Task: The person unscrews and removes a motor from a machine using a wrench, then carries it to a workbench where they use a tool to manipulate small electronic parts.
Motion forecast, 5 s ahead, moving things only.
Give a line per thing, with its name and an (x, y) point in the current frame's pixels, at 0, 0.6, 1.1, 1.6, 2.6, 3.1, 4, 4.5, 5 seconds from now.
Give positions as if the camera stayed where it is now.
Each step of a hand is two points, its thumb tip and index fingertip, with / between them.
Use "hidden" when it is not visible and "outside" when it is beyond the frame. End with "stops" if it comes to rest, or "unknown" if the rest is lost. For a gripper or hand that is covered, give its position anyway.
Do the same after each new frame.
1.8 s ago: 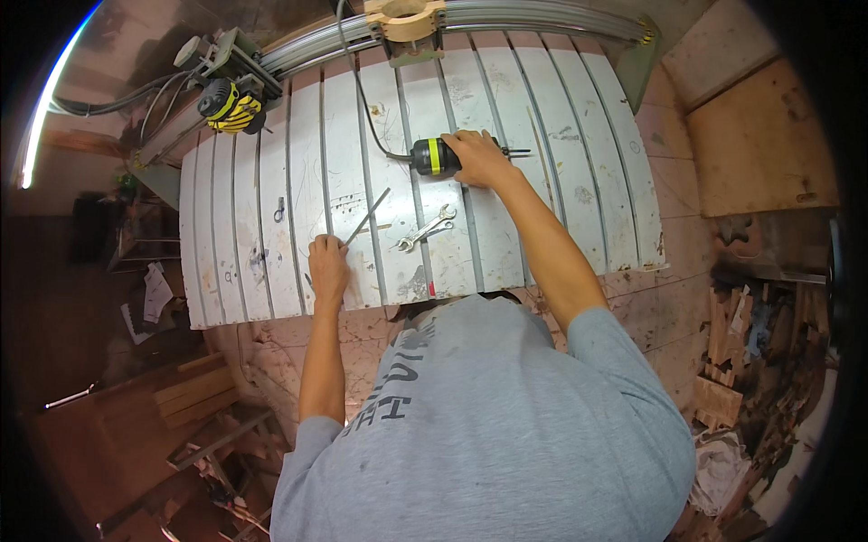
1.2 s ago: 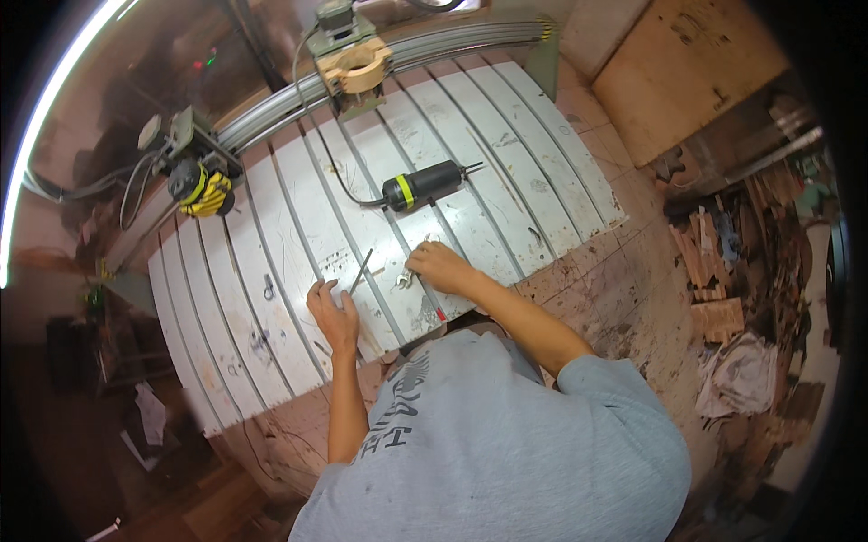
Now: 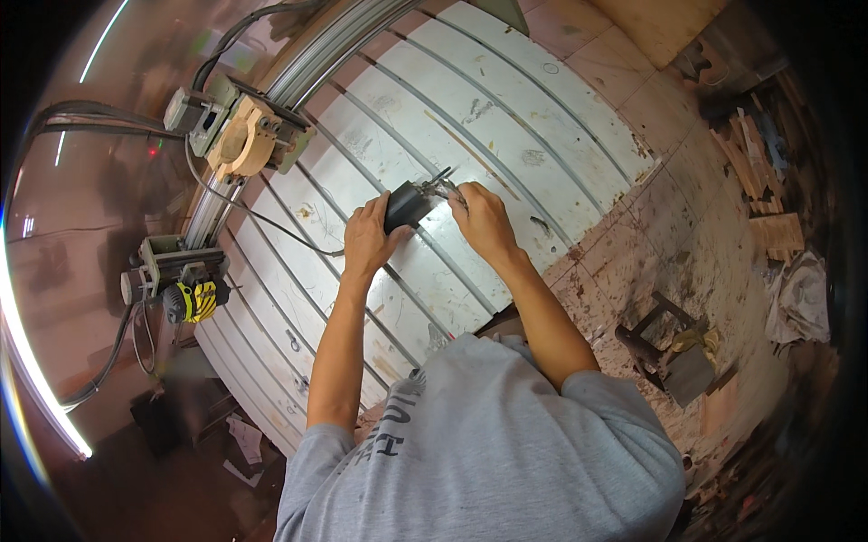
black spindle motor with yellow band: (397, 213) (399, 209) (400, 209) (394, 215) (396, 213) (396, 212) (404, 225) (407, 234) (410, 245)
large open-end wrench: (457, 198) (410, 159) (449, 205) (486, 219) (481, 194) (469, 204) (472, 192) (476, 212) (476, 221)
small silver wrench: (445, 192) (440, 200) (435, 205) (450, 228) stops
left hand: (408, 229)/(386, 193) (410, 228)/(387, 191) (415, 224)/(391, 191) (448, 212)/(410, 190) (446, 208)/(413, 186) (446, 207)/(414, 187) (439, 223)/(414, 201) (439, 230)/(412, 211) (442, 240)/(416, 219)
right hand: (454, 200)/(460, 199) (421, 168)/(417, 165) (443, 210)/(447, 200) (470, 206)/(470, 210) (459, 181)/(464, 181) (456, 202)/(459, 194) (452, 180)/(465, 182) (469, 177)/(488, 174) (475, 186)/(490, 184)

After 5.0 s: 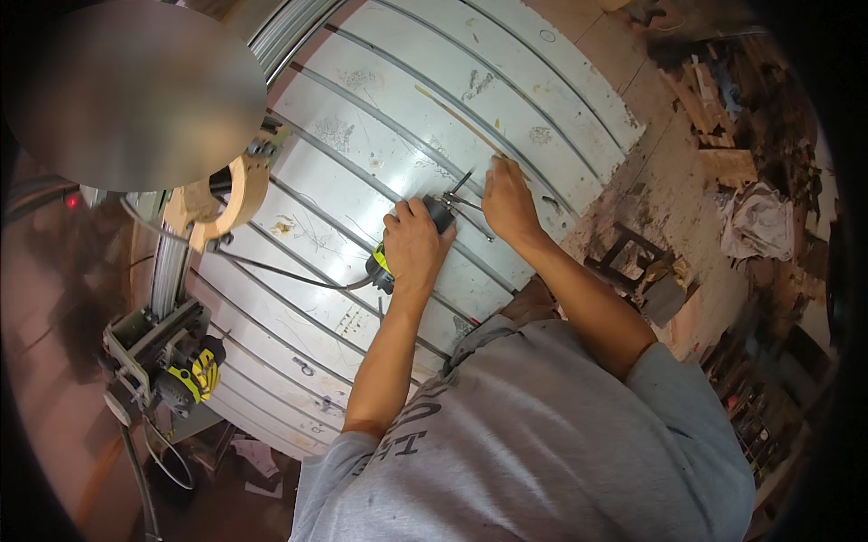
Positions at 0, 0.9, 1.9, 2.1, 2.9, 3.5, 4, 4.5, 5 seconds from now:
black spindle motor with yellow band: (411, 241) (411, 267) (398, 239) (395, 233) (393, 233) (397, 223) stops
large open-end wrench: (487, 210) (479, 233) (513, 186) (523, 181) (521, 185) (518, 193) (453, 180) (449, 190) (530, 203)
left hand: (450, 232)/(419, 215) (448, 253)/(417, 218) (463, 222)/(410, 210) (463, 218)/(411, 211) (463, 215)/(412, 209) (462, 209)/(415, 199) stops
right hand: (484, 174)/(494, 168) (464, 227)/(481, 238) (500, 190)/(509, 177) (454, 193)/(449, 180) (501, 192)/(512, 182) (511, 193)/(515, 185) (453, 165)/(449, 157) (446, 175)/(441, 169) (514, 192)/(521, 184)

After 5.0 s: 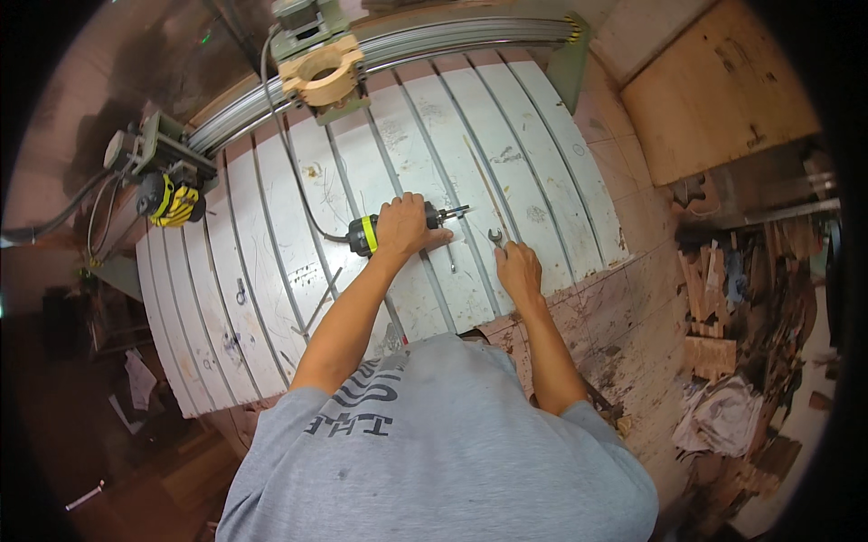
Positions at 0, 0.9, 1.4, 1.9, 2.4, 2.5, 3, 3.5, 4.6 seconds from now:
dark router bit: (461, 210) (453, 214) (496, 195) (517, 268) (499, 353) (495, 360) (511, 353) (521, 347) (556, 371)
left hand: (448, 237)/(417, 211) (445, 240)/(415, 212) (447, 240)/(415, 210) (455, 237)/(445, 222) (474, 349)/(479, 347) (471, 355)/(477, 353) (489, 353)/(487, 346) (499, 348)/(493, 341) (525, 368)/(525, 355)
right hand: (497, 252)/(506, 249) (453, 219)/(451, 212) (492, 204)/(490, 196) (518, 258)/(504, 250) (509, 328)/(496, 319) (505, 334)/(493, 327) (511, 330)/(498, 328) (526, 316)/(512, 316) (566, 344)/(552, 350)

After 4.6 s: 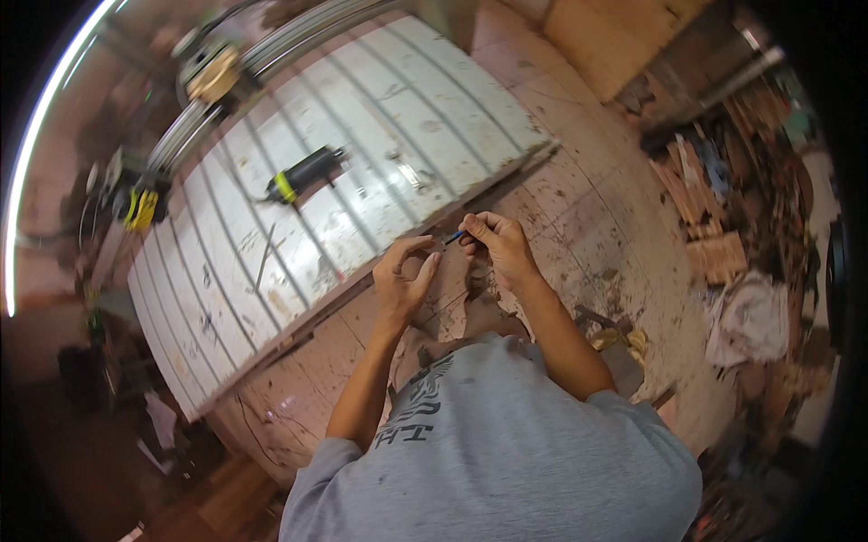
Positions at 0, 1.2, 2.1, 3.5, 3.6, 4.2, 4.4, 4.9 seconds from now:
dark router bit: (454, 237) (679, 145) (601, 8) outside outside outside outside (193, 10)
left hand: (436, 254)/(430, 240) (679, 145)/(677, 142) (602, 8)/(597, 10) outside outside outside outside (217, 19)/(220, 23)
right hand: (470, 216)/(464, 231) (688, 143)/(686, 151) (603, 4)/(601, 7) outside outside outside outside (191, 11)/(199, 7)

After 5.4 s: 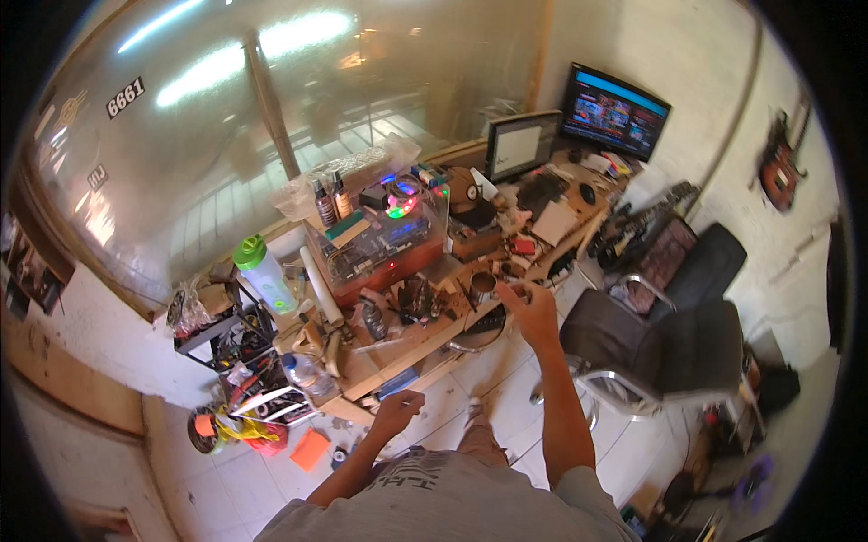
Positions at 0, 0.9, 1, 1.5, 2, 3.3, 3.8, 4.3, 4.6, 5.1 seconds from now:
blue and green bit cases: (429, 176) (437, 162) (432, 198) (399, 394) (354, 483) (377, 495) (400, 488) (380, 498) (349, 508) (347, 495)
left hand: (422, 400)/(422, 399) (424, 358)/(425, 358) (414, 340)/(419, 338) (400, 396)/(406, 382) (365, 480)/(369, 470) (391, 499)/(381, 492) (397, 504)/(391, 503) (383, 505)/(378, 511) (348, 510)/(350, 495) (367, 477)/(359, 473)
right hand: (498, 288)/(507, 294) (439, 179)/(449, 177) (439, 221)/(447, 204) (403, 390)/(402, 372) (347, 470)/(353, 465) (379, 469)/(385, 468) (377, 474)/(391, 483) (400, 488)/(397, 489) (403, 457)/(401, 457) (387, 456)/(390, 462)

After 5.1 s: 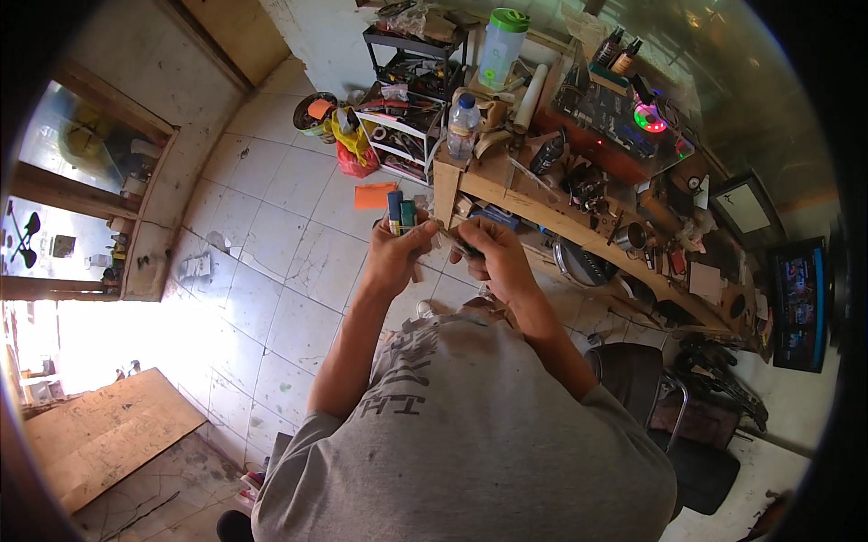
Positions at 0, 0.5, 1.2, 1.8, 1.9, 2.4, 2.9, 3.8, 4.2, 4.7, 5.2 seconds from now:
blue and green bit cases: (400, 217) (414, 217) (440, 222) (437, 216) (438, 217) (449, 217) (455, 218) (500, 217) (575, 187) (679, 128) hidden
green case cap: hidden (484, 192) (456, 182) (463, 176) (462, 188) (460, 211) (467, 213) hidden hidden hidden hidden
bronze-colored router bit: (449, 237) (460, 250) (470, 257) (479, 259) (480, 259) (481, 262) (479, 264) (502, 263) (551, 250) (492, 216) (425, 181)
left hand: (430, 223)/(425, 217) (449, 235)/(441, 226) (466, 246)/(456, 232) (470, 239)/(463, 233) (471, 238)/(465, 232) (476, 244)/(469, 235) (478, 246)/(467, 237) (506, 246)/(503, 221) (559, 234)/(549, 213) (499, 147)/(490, 145) (395, 182)/(387, 182)
right hand: (464, 228)/(458, 236) (498, 175)/(477, 179) (477, 164)/(453, 171) (473, 160)/(468, 164) (467, 170)/(463, 176) (462, 197)/(467, 192) (469, 202)/(472, 195) (491, 222)/(502, 193) (592, 180)/(592, 170) (690, 114)/(683, 114) (689, 114)/(684, 116)

